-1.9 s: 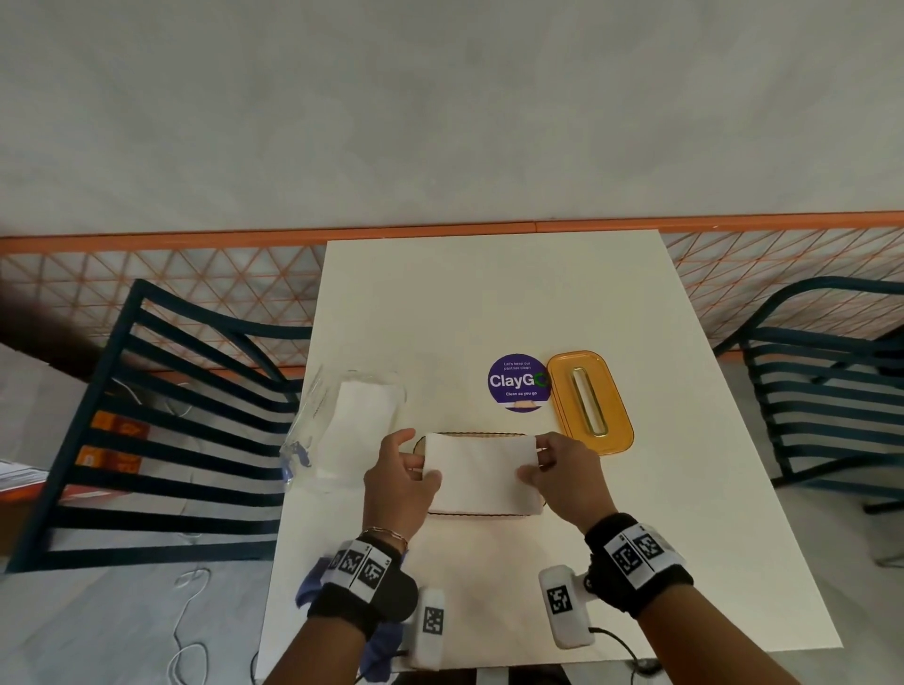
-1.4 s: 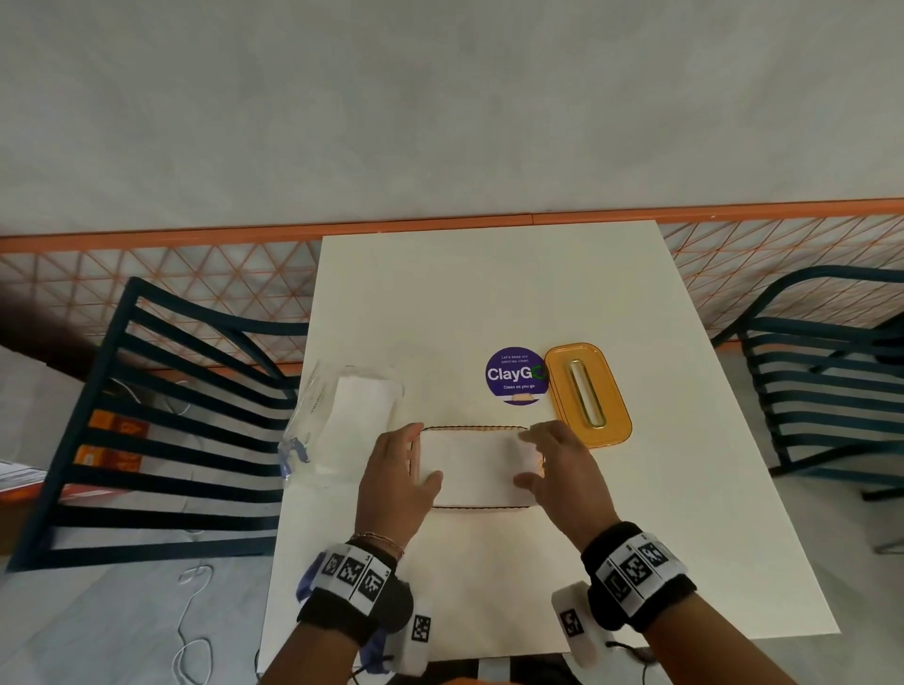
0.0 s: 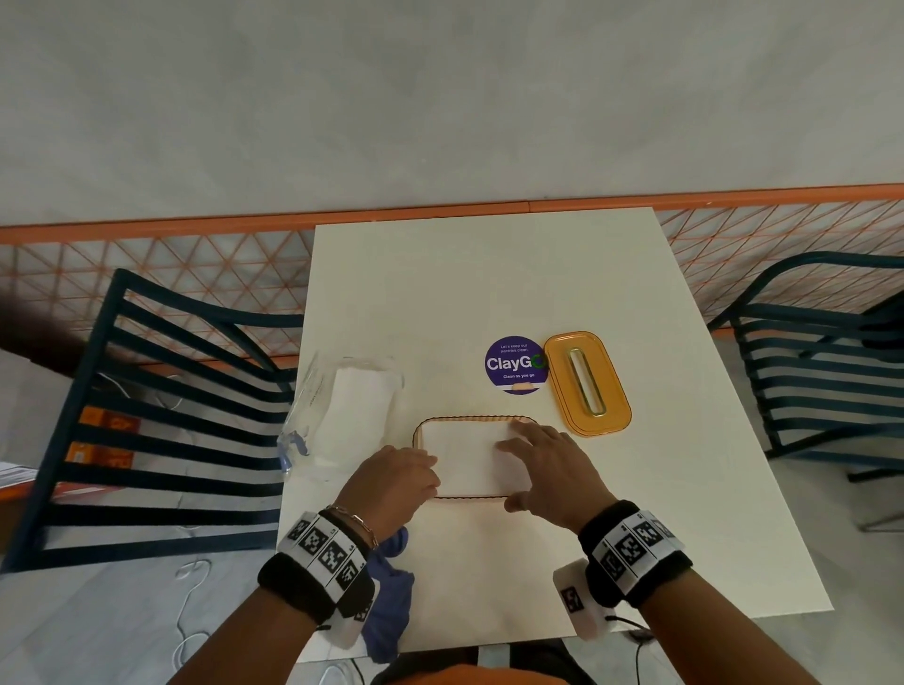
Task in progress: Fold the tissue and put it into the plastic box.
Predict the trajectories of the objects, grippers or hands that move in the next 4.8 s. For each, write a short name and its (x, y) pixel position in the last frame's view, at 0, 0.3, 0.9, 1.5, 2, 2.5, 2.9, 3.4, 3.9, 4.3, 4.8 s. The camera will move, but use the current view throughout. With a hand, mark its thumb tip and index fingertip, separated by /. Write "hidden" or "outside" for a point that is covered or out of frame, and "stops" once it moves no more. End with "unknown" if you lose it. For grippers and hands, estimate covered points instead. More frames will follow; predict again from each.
left hand: (436, 484)/(440, 477) (407, 550)/(423, 519) (429, 469)/(430, 473) (434, 483)/(438, 471) (469, 504)/(465, 441) (475, 480)/(469, 428) (465, 470)/(468, 449) (462, 472)/(461, 435) (465, 484)/(455, 415) (469, 479)/(454, 426) (456, 436)/(455, 412)
right hand: (501, 502)/(497, 436) (489, 502)/(487, 436) (479, 496)/(476, 453) (482, 506)/(479, 433) (491, 496)/(481, 430) (490, 480)/(483, 455) (503, 468)/(497, 465) (499, 482)/(488, 429) (496, 483)/(482, 419) (479, 456)/(476, 415) (480, 454)/(477, 419)

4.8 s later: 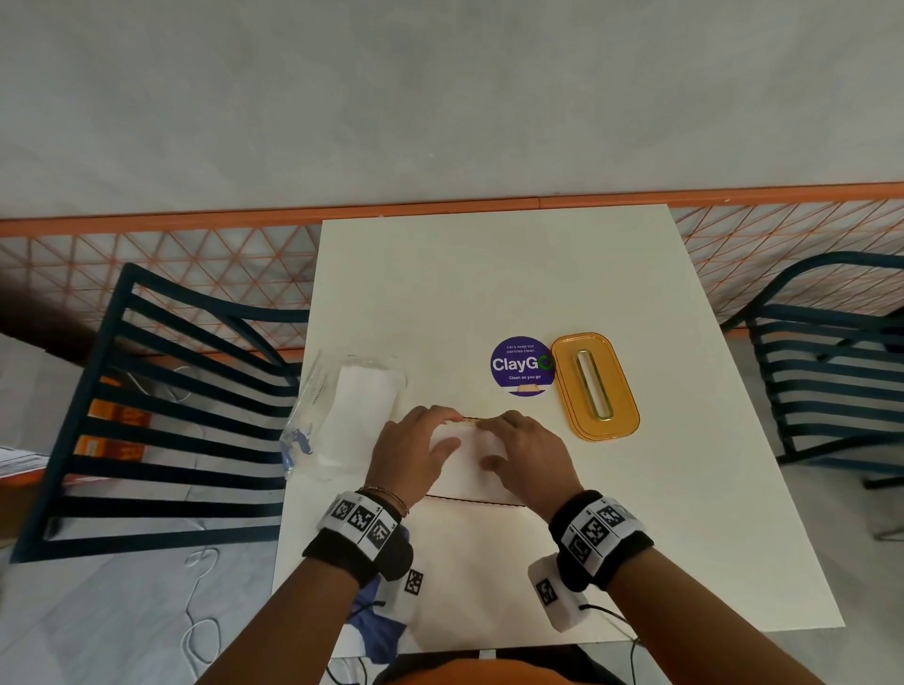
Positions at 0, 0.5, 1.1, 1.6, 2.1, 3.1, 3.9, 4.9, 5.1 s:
left hand: (458, 440)/(458, 415) (444, 430)/(450, 420) (442, 437)/(443, 434) (446, 463)/(453, 426) (493, 486)/(489, 438) (490, 497)/(487, 455) (478, 484)/(469, 474) (447, 464)/(447, 458) (457, 459)/(453, 454)
right hand: (483, 458)/(480, 422) (485, 470)/(477, 437) (484, 455)/(481, 436) (486, 434)/(487, 426) (516, 470)/(541, 451) (516, 498)/(524, 481) (490, 486)/(488, 470) (498, 479)/(490, 456) (498, 461)/(493, 451)

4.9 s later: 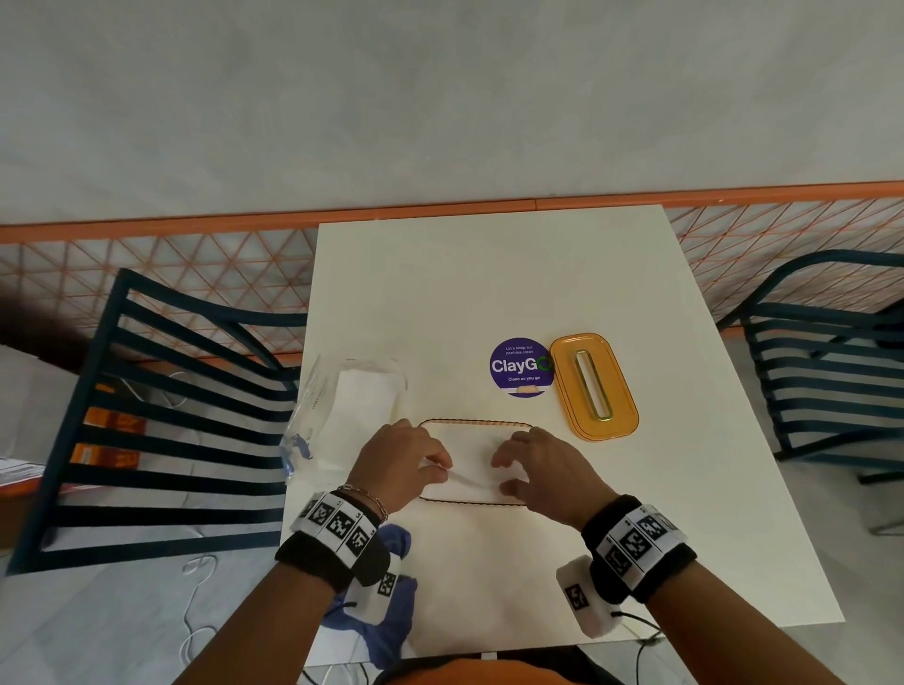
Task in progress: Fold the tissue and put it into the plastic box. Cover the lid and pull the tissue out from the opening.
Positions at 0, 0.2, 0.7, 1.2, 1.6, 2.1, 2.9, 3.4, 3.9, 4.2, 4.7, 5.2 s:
amber slotted lid: (593, 386) (593, 386) (593, 386) (593, 386) (593, 386) (596, 382) (514, 415) (479, 454) (466, 463) (464, 461) (465, 461) (477, 461)
left hand: (449, 467)/(449, 460) (459, 461)/(454, 457) (463, 443)/(457, 442) (476, 472)/(481, 445) (511, 506)/(476, 459) (510, 509)/(485, 458) (510, 515)/(493, 456) (492, 529)/(474, 475) (405, 484)/(398, 474) (405, 468)/(399, 456) (403, 474)/(398, 456) (461, 464)/(458, 450)
right hand: (500, 481)/(492, 458) (500, 462)/(495, 453) (501, 449)/(497, 439) (502, 457)/(491, 455) (503, 457)/(490, 454) (573, 405)/(627, 367) (545, 494)/(535, 373) (522, 522)/(492, 410) (513, 524)/(477, 416) (504, 521)/(467, 413) (499, 514)/(472, 417) (503, 461)/(499, 456)

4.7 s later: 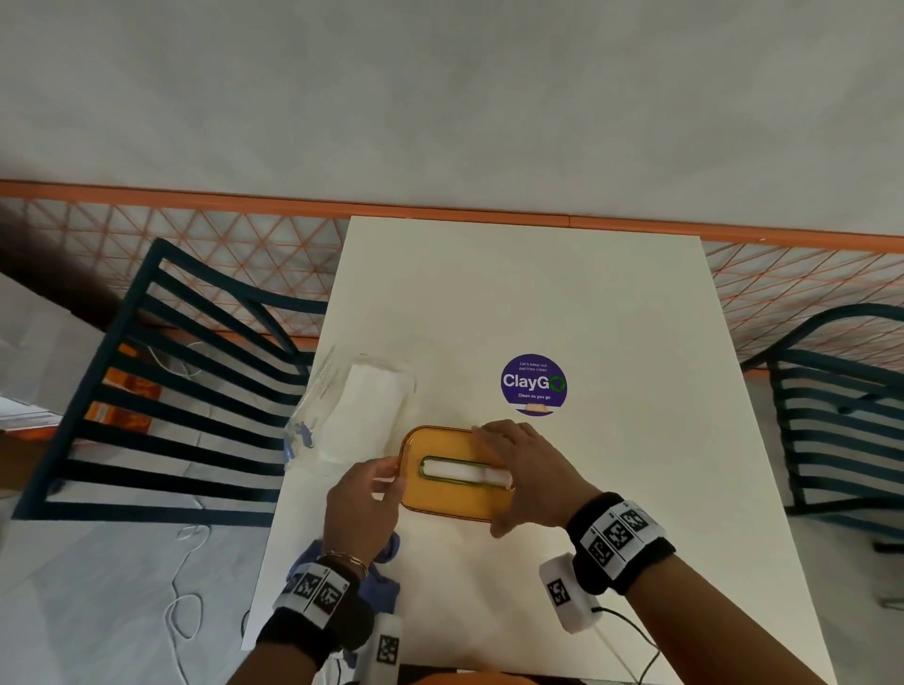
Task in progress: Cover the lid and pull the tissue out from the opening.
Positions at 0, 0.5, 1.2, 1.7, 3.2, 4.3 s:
white tissue stack: (463, 473) (463, 473) (474, 468) (476, 472) (466, 464) (542, 399)
clear amber plastic box: (462, 479) (462, 479) (462, 479) (462, 479) (462, 479) (537, 413)
amber slotted lid: (463, 473) (476, 475) (473, 476) (473, 476) (473, 476) (544, 405)
left hand: (401, 477)/(397, 458) (459, 475)/(458, 461) (450, 456)/(460, 439) (466, 459)/(472, 441) (445, 450)/(444, 447) (494, 431)/(495, 420)
right hand: (491, 532)/(476, 430) (502, 479)/(499, 473) (517, 466)/(513, 459) (506, 465)/(504, 469) (470, 467)/(477, 441) (612, 429)/(596, 419)

